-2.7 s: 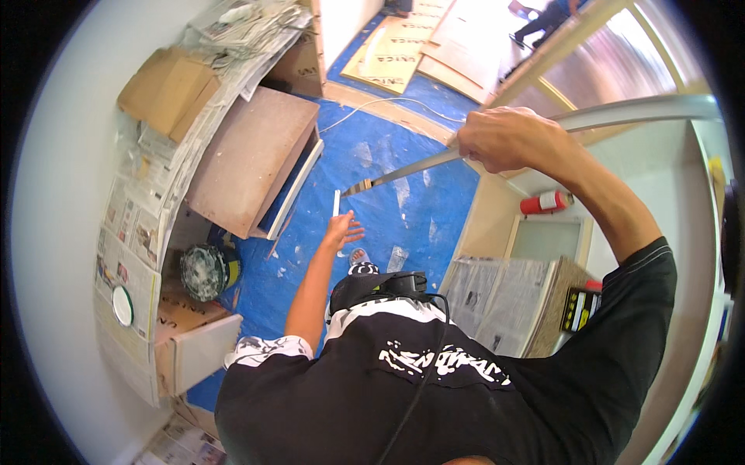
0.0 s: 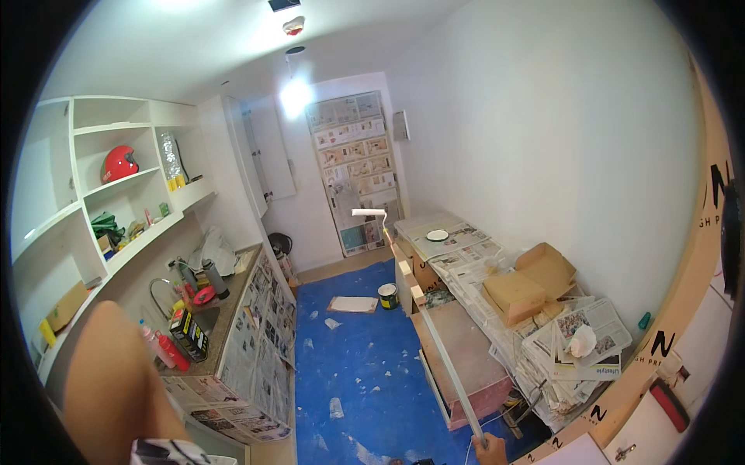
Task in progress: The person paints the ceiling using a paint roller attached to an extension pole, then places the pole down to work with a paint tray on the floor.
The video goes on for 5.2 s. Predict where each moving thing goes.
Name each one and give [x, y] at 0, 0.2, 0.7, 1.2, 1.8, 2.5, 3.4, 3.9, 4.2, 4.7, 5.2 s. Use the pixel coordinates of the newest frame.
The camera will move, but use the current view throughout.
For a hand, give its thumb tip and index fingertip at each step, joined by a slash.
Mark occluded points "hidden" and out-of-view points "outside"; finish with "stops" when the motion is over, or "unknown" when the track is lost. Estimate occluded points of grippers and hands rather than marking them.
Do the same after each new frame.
paint roller on metal extension pole: [428, 323] [425, 309] [405, 239] [422, 193] [426, 161] [462, 153] [695, 232] [692, 287] [599, 243] [484, 180] [422, 171]
right hand: [476, 447]/[478, 450] [476, 435]/[478, 438] [461, 397]/[470, 400] [490, 462]/[506, 438] [478, 406]/[495, 378] [504, 430]/[521, 402] outside unknown

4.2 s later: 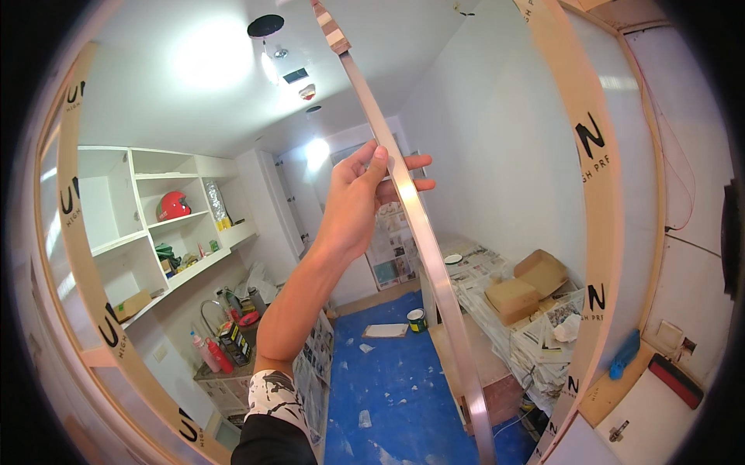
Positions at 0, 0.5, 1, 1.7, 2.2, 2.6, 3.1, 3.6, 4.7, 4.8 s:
paint roller on metal extension pole: [413, 209] [390, 198] [387, 200] [366, 209] [360, 226] [354, 234] [348, 216] [326, 222] [317, 218] [321, 215]
left hand: [385, 145]/[407, 146] [369, 146]/[381, 145] [367, 145]/[373, 143] [347, 160]/[353, 156] [336, 156]/[342, 152] [327, 152]/[336, 147] [331, 161]/[339, 158] [314, 171]/[321, 167] [309, 178]/[316, 172] [309, 179]/[318, 171]
right hand: outside [454, 420]/[467, 394] [425, 326]/[435, 306] [413, 352]/[420, 329] [415, 403]/[424, 378] [400, 395]/[409, 371] [385, 357]/[394, 336] [367, 368]/[376, 348] [364, 380]/[373, 363] [366, 380]/[376, 364]

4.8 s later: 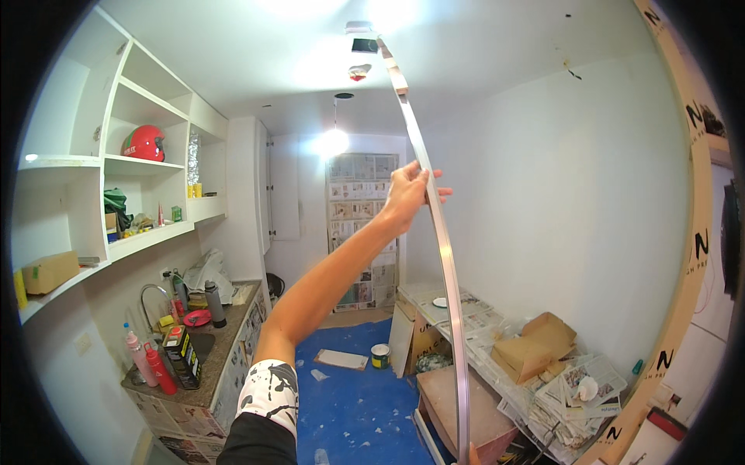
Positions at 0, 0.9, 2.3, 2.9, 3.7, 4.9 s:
paint roller on metal extension pole: [441, 230] [441, 233] [379, 238] [400, 274] [502, 464] [413, 286]
left hand: [425, 168]/[428, 163] [427, 179]/[429, 169] [370, 164]/[381, 167] [382, 147]/[390, 146] [562, 124]/[512, 135] [375, 132]/[386, 136]
right hand: [453, 463]/[471, 443] outside/[468, 462] outside outside unknown

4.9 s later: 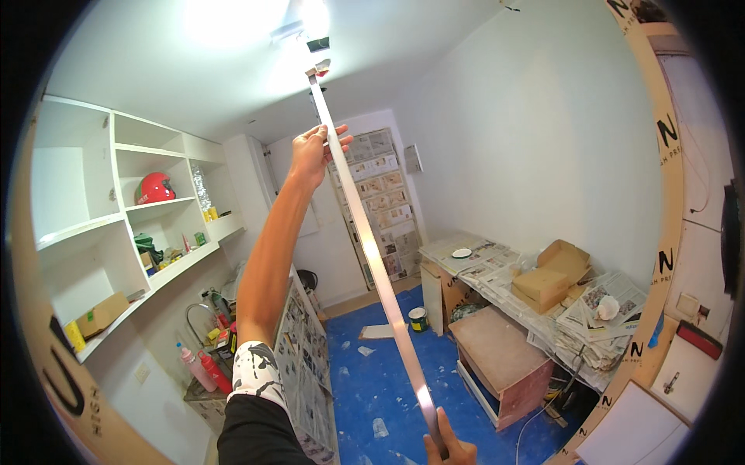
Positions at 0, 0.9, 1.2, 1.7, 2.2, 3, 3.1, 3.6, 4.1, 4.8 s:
paint roller on metal extension pole: [361, 221] [379, 282] [392, 277] [430, 253] [439, 210] [442, 203] [450, 202] [482, 196] [477, 188] [444, 178]
left hand: [322, 126]/[334, 125] [311, 123]/[330, 123] [347, 177]/[361, 177] [405, 192]/[410, 193] [404, 142]/[408, 144] [404, 136]/[409, 139] [415, 144]/[420, 146] [478, 154]/[470, 156] [477, 140]/[475, 139] [454, 136]/[451, 131]
right hand: [429, 439]/[441, 413] outside outside outside/[490, 448] [494, 383]/[498, 361] [499, 381]/[503, 359] [510, 383]/[515, 362] [529, 405]/[534, 386] [530, 427]/[531, 409] [512, 440]/[513, 432]

